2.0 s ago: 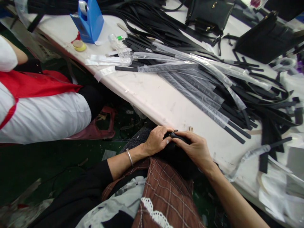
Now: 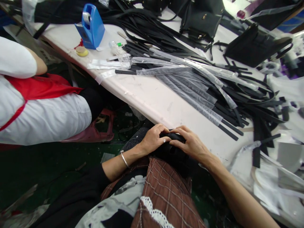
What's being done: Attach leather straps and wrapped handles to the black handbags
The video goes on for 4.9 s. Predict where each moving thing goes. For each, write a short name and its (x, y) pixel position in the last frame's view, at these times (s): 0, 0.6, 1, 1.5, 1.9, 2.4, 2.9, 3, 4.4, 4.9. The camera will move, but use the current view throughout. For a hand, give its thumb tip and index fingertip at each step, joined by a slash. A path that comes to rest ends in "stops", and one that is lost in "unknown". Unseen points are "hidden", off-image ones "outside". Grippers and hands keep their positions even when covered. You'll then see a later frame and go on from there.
black leather handbag with gold clasp: (175, 154) (170, 154) (167, 153) (163, 151) (163, 151) (166, 152) (168, 153) (168, 153) stops
black strap in clear plastic sleeve: (236, 158) (234, 175) (228, 176) (221, 171) (220, 172) (222, 170) (223, 171) stops
left hand: (169, 139)/(169, 135) (166, 137)/(163, 138) (156, 136)/(153, 137) (144, 134)/(142, 135) (142, 134)/(140, 134) (165, 137)/(165, 136) (165, 137)/(165, 138) (165, 138)/(165, 138) (164, 141)/(163, 137) (164, 140)/(163, 138)
right hand: (171, 141)/(169, 134) (167, 141)/(165, 136) (166, 140)/(165, 136) (167, 140)/(166, 136) (167, 140)/(166, 135) (171, 141)/(168, 134) (173, 139)/(174, 137) (173, 140)/(175, 143) (169, 142)/(171, 145) (170, 140)/(172, 143)

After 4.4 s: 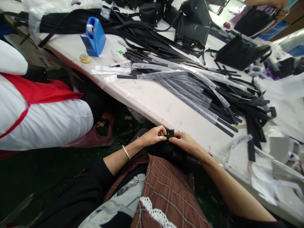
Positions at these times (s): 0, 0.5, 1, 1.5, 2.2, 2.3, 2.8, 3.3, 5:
black leather handbag with gold clasp: (170, 152) (169, 152) (167, 152) (167, 153) (187, 159) (188, 157) (192, 158) (189, 156) hidden
black strap in clear plastic sleeve: (222, 165) (221, 164) (219, 162) (221, 163) (222, 158) (225, 156) (225, 160) (219, 157) (197, 129)
left hand: (166, 139)/(165, 136) (166, 139)/(165, 137) (165, 138)/(171, 131) (167, 140)/(169, 137) (171, 136)/(167, 134) (171, 136)/(168, 134) (174, 139)/(171, 136) (171, 136)/(168, 135) unknown
right hand: (171, 140)/(172, 143) (172, 139)/(173, 142) (170, 139)/(172, 141) (171, 140)/(173, 143) (192, 132)/(188, 136) (209, 137)/(202, 137) (209, 158)/(206, 150) (203, 149)/(200, 147) (194, 133)/(189, 130)

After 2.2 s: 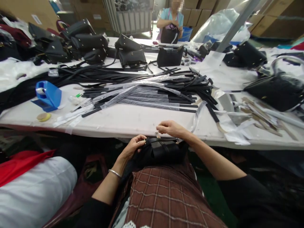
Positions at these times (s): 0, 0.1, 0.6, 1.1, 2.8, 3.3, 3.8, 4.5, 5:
black strap in clear plastic sleeve: (190, 134) (191, 131) (194, 135) (191, 134) (159, 124) (148, 123) (146, 121) (149, 112) (148, 112)
right hand: (157, 128)/(159, 133) (170, 124)/(169, 127) (184, 140)/(180, 135) (179, 136)/(178, 135) (157, 128)/(156, 127) (189, 132)/(188, 123) (179, 133)/(174, 129) (174, 133)/(169, 143) (169, 141)/(167, 149)

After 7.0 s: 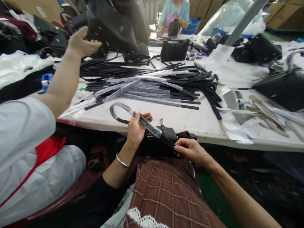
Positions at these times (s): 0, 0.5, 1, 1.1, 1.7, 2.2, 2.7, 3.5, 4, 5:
black leather handbag with gold clasp: (161, 143) (161, 143) (161, 143) (161, 143) (177, 147) (176, 146) (176, 146) (180, 145) stops
black strap in clear plastic sleeve: (129, 110) (146, 101) (154, 100) (153, 100) (147, 103) (140, 104) (142, 104) (156, 102) (156, 100) (153, 101)
left hand: (139, 111)/(141, 115) (163, 120)/(167, 116) (213, 149)/(219, 144) (207, 148)/(208, 140) (193, 134)/(191, 137) (194, 133)/(192, 136) (193, 133)/(186, 136) (202, 136)/(196, 139) (202, 133)/(198, 136) (197, 132)/(203, 132)
right hand: (174, 148)/(177, 151) (183, 140)/(179, 142) unknown

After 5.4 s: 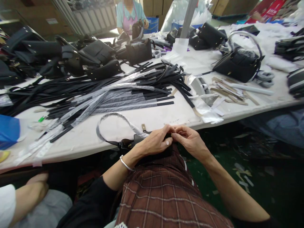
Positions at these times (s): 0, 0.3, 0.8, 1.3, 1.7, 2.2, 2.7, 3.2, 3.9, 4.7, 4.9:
black strap in clear plastic sleeve: (116, 114) (114, 114) (148, 134) (183, 130) (183, 127) (164, 128) (163, 130) (165, 132) (174, 140) (170, 140) (171, 134)
left hand: (170, 140)/(174, 135) (171, 141)/(173, 135) (158, 138)/(160, 135) (152, 135)/(155, 131) (157, 139)/(158, 134) (152, 136)/(156, 129) (154, 138)/(154, 136) (154, 135)/(156, 138) (157, 141)/(155, 143) (158, 144)/(157, 144) (159, 143)/(158, 145)
right hand: (172, 135)/(173, 135) (171, 136)/(174, 138) (198, 128)/(199, 131) (239, 121)/(242, 125) (201, 129)/(194, 129) (167, 127)/(168, 130) (165, 130)/(167, 131) (167, 130)/(165, 133) (164, 142)/(164, 142) (161, 141)/(159, 139) (164, 136)/(161, 138)

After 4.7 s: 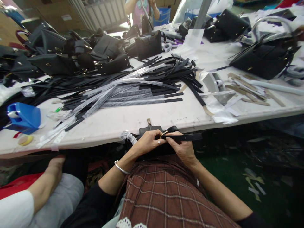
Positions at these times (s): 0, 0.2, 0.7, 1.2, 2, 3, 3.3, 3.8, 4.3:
black strap in clear plastic sleeve: (177, 137) (179, 132) (177, 131) (179, 132) (177, 132) (188, 136) (176, 171) (170, 166) (175, 166)
left hand: (164, 141)/(163, 140) (166, 140)/(164, 141) (168, 139)/(165, 141) (168, 137)/(165, 141) (166, 139)/(164, 141) (165, 149)/(168, 144) (171, 148)/(175, 143) (172, 146)/(178, 140) (167, 145)/(174, 140)
right hand: (168, 138)/(166, 136) (171, 133)/(168, 134) (172, 132)/(170, 135) (172, 133)/(170, 138) (169, 135)/(169, 142) (228, 117)/(226, 118) (186, 150)/(180, 152) (178, 147)/(174, 152) (179, 148)/(175, 153)

